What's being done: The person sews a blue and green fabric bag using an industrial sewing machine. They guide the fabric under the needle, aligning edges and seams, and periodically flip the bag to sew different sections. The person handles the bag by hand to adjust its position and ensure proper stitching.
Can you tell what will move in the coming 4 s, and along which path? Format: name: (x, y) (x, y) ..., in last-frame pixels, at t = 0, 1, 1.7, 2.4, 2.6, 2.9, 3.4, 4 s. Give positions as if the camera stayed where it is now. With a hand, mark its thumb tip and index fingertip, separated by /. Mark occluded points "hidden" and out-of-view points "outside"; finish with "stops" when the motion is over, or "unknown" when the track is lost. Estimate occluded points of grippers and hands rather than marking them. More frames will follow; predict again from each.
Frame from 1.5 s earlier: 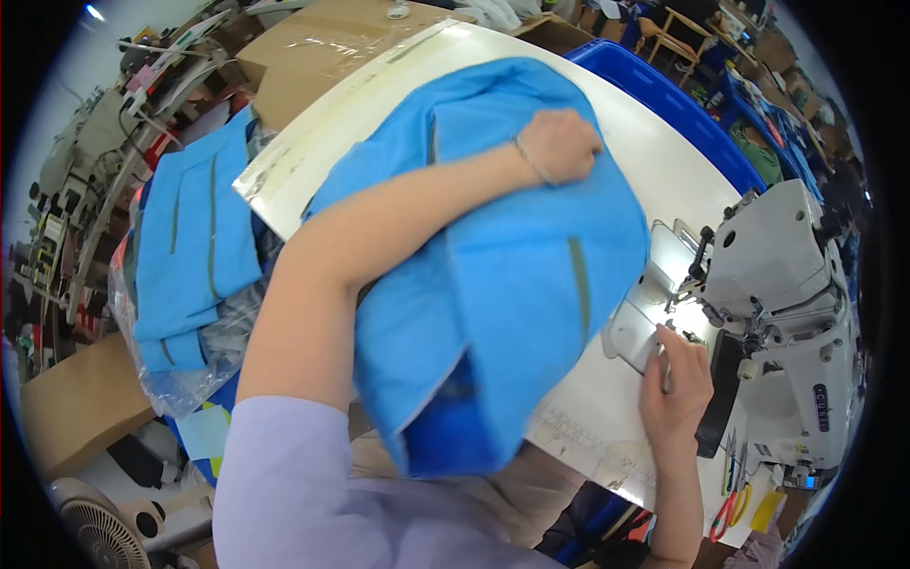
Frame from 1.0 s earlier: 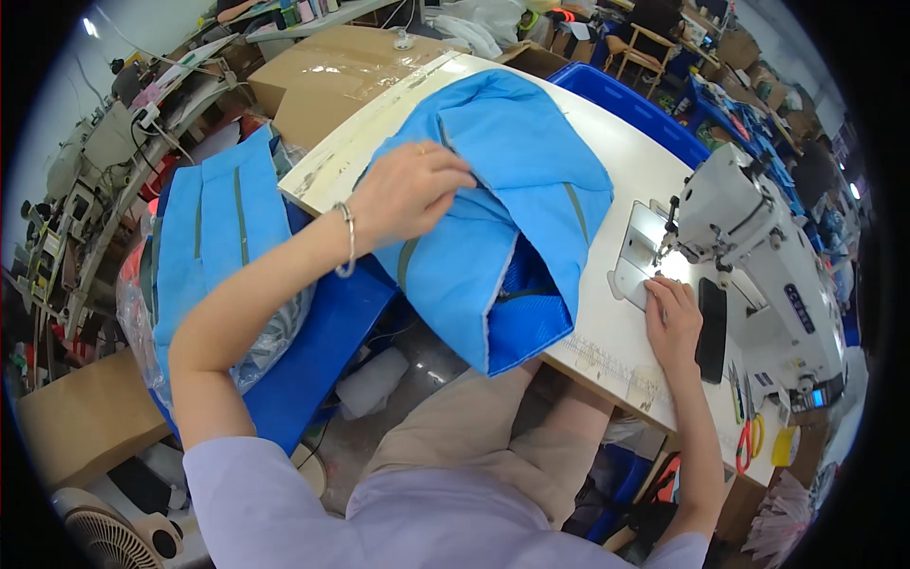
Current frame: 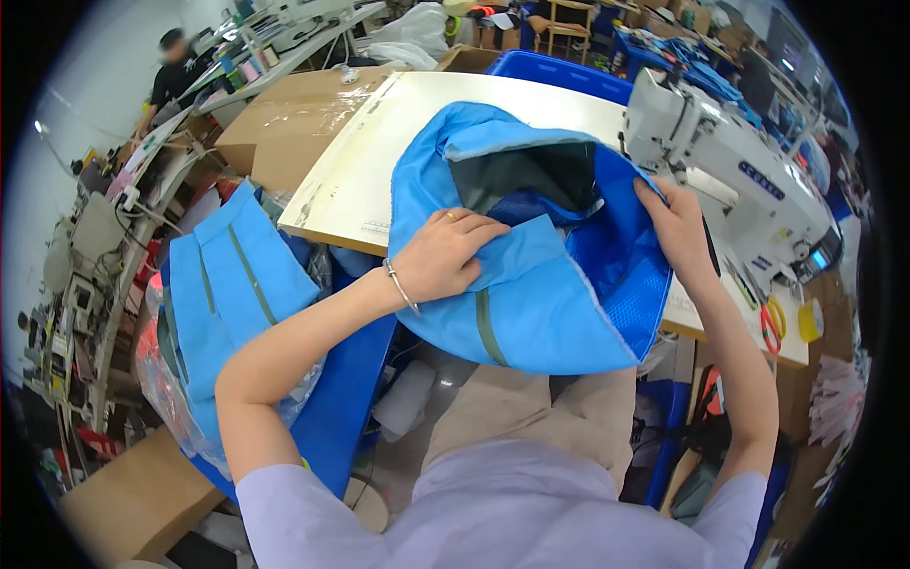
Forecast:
blue and green fabric bag: (529, 239) (469, 220) (514, 403) (567, 311) (502, 323) (462, 199) (535, 208) (546, 193)
left hand: (475, 261)/(502, 229) (208, 137)/(211, 106) (536, 95)/(655, 20) (432, 363)/(443, 306) (293, 282)/(306, 273) outside (575, 234)/(594, 206) (599, 224)/(598, 191)
right hand: (634, 186)/(629, 198) (604, 351)/(588, 333) (529, 437)/(674, 254) (656, 234)/(647, 208) (619, 258)/(610, 223) (518, 349)/(512, 329) (575, 304)/(571, 303) (607, 272)/(603, 245)

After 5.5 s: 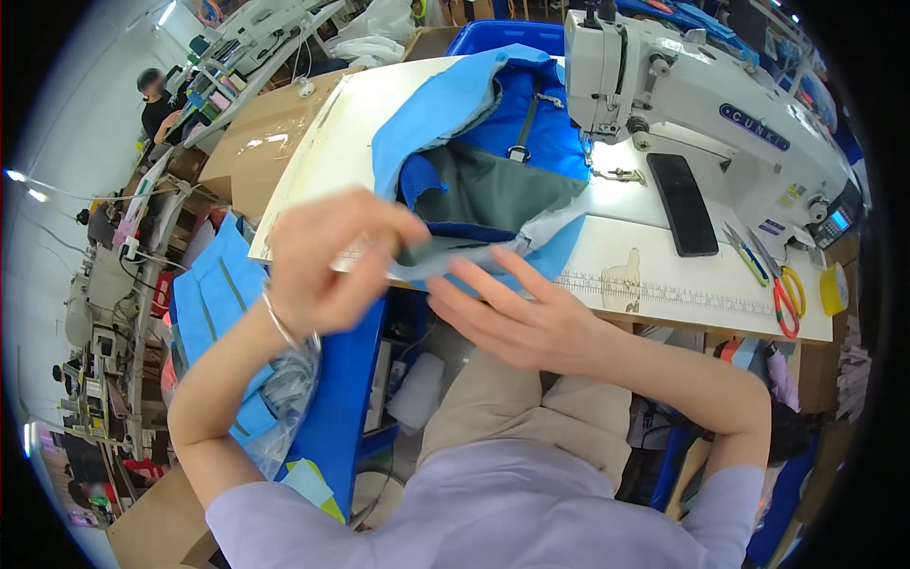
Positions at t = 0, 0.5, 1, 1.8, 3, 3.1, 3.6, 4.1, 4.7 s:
blue and green fabric bag: (481, 168) (473, 167) (486, 161) (487, 179) (483, 181) (454, 185) (472, 196) (485, 192) (482, 186)
left hand: (382, 242)/(410, 234) (491, 246)/(511, 243) (370, 153)/(406, 149) (410, 200)/(418, 201) (331, 167)/(345, 173) (313, 218)/(321, 211) (527, 192)/(556, 179) (525, 224)/(544, 211) (533, 229)/(551, 220)
right hand: (486, 310)/(455, 293) (558, 248)/(555, 260) (575, 302)/(618, 259) (543, 313)/(545, 295) (536, 353)/(544, 346) (503, 368)/(516, 360) (498, 390)/(501, 369) (600, 242)/(592, 225) (564, 199)/(557, 190)

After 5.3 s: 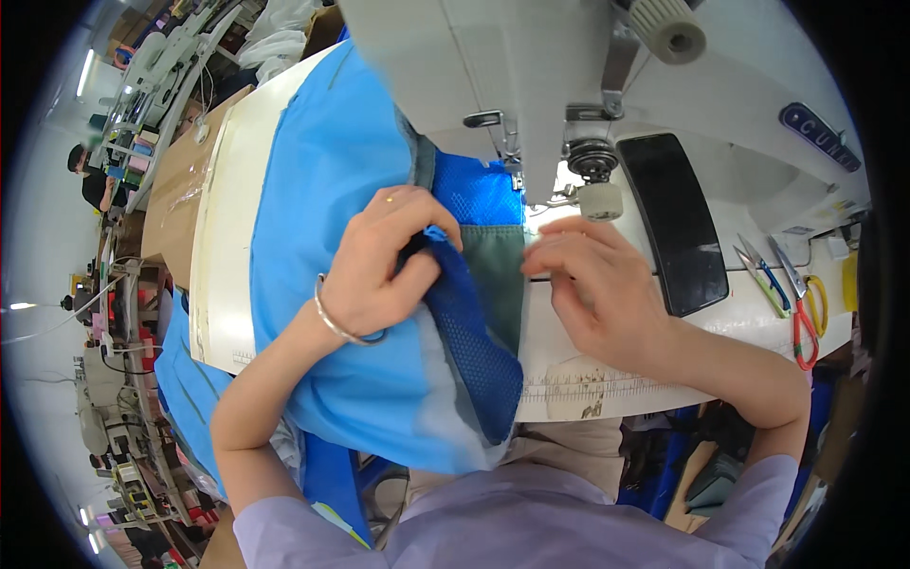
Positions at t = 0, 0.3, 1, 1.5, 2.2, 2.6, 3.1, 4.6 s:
blue and green fabric bag: (381, 263) (383, 277) (386, 251) (387, 249) (388, 245) (380, 271) (386, 293) (381, 241)
left hand: (429, 258)/(452, 235) (462, 247)/(470, 234) (499, 249)/(515, 207) (509, 238)/(505, 210) (500, 257)/(506, 238) (468, 238)/(474, 224) (494, 231)/(489, 219) (475, 227)/(509, 212)
right hand: (551, 297)/(531, 276) (525, 356)/(513, 332) (545, 288)/(552, 275) (541, 236)/(543, 225) (528, 264)/(532, 254) (524, 338)/(523, 314) (525, 345)/(525, 317) (548, 287)/(530, 266)

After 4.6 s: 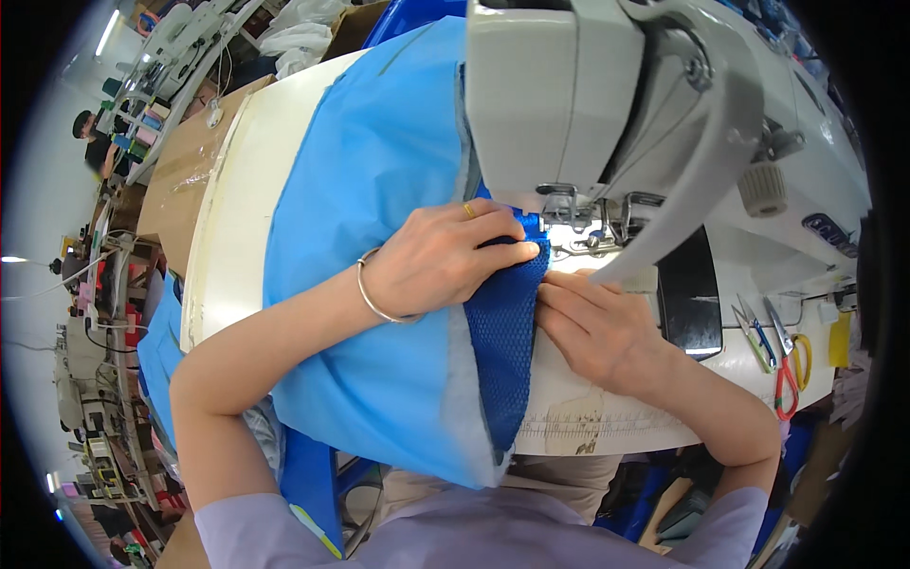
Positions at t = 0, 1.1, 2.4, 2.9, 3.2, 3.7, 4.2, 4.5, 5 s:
blue and green fabric bag: (398, 263) (404, 248) (412, 250) (405, 264) (398, 264) (397, 241) (398, 227) (346, 231) (376, 327)
left hand: (492, 260)/(529, 251) (498, 245)/(520, 235) (489, 243)/(522, 230) (496, 261)/(532, 244) (494, 301)/(528, 278) (514, 274)/(541, 253) (296, 181)/(287, 180) (177, 144)/(206, 132) (208, 398)/(203, 371)
right hand: (556, 327)/(543, 306) (562, 316)/(552, 298) (561, 318)/(554, 295) (548, 355)/(541, 333) (534, 371)/(532, 357) (551, 344)/(544, 329) (563, 322)/(558, 304) (476, 333)/(489, 310) (448, 483)/(431, 476)

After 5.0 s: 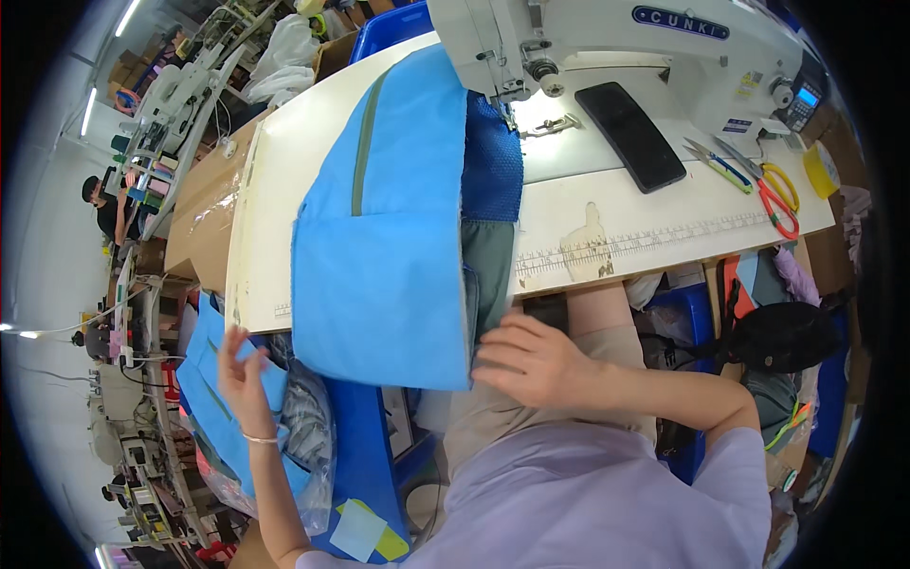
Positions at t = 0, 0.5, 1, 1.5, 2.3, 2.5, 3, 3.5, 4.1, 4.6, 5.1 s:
blue and green fabric bag: (405, 228) (412, 229) (423, 239) (428, 230) (428, 212) (425, 214) (425, 215) (415, 214) (419, 201) (438, 215) (445, 212)
left hand: (257, 354)/(250, 331) (484, 184)/(525, 163) (481, 194)/(514, 182) (478, 182)/(495, 170) (487, 208)/(508, 186) (487, 204)/(507, 185) (486, 199)/(500, 182) (474, 216)/(507, 191) (482, 192)/(514, 172) (465, 172)/(502, 154) (471, 209)/(496, 192)
right hand: (500, 375)/(481, 363) (477, 335)/(477, 338) (497, 377)/(513, 381) (558, 229)/(555, 212) (542, 253)/(526, 236) (544, 252)/(529, 234) (539, 236)/(526, 218) (536, 242)/(536, 229) (547, 221)/(548, 202) (542, 245)/(519, 221) (545, 233)/(547, 225)

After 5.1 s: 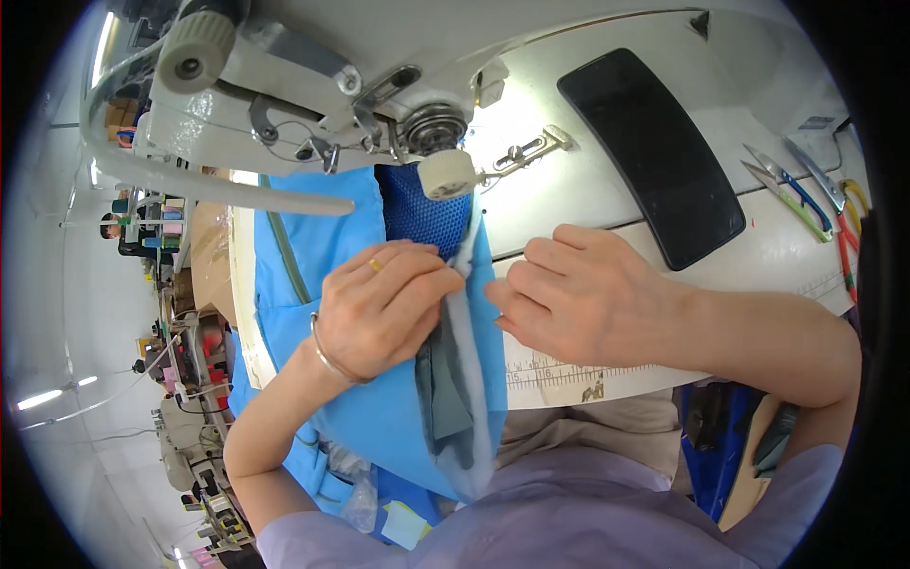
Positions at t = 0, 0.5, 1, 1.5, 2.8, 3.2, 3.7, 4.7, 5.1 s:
blue and green fabric bag: (387, 320) (382, 315) (374, 299) (377, 276) (348, 271) (259, 322) (345, 335) (378, 302) (389, 308)
left hand: (428, 295)/(452, 278) (447, 289)/(462, 274) (460, 295)/(479, 259) (458, 283)/(482, 255) (259, 246)/(251, 232) (121, 323)/(132, 281) (250, 319)/(283, 290) (423, 278)/(445, 249) (464, 195)/(493, 178)
right hand: (528, 317)/(530, 308) (525, 315)/(550, 311) (535, 281)/(517, 258) (543, 272)/(511, 245) (527, 252)/(489, 224) (502, 357)/(442, 332) (470, 500)/(461, 482) (487, 476)/(477, 461) (485, 494)/(472, 477)

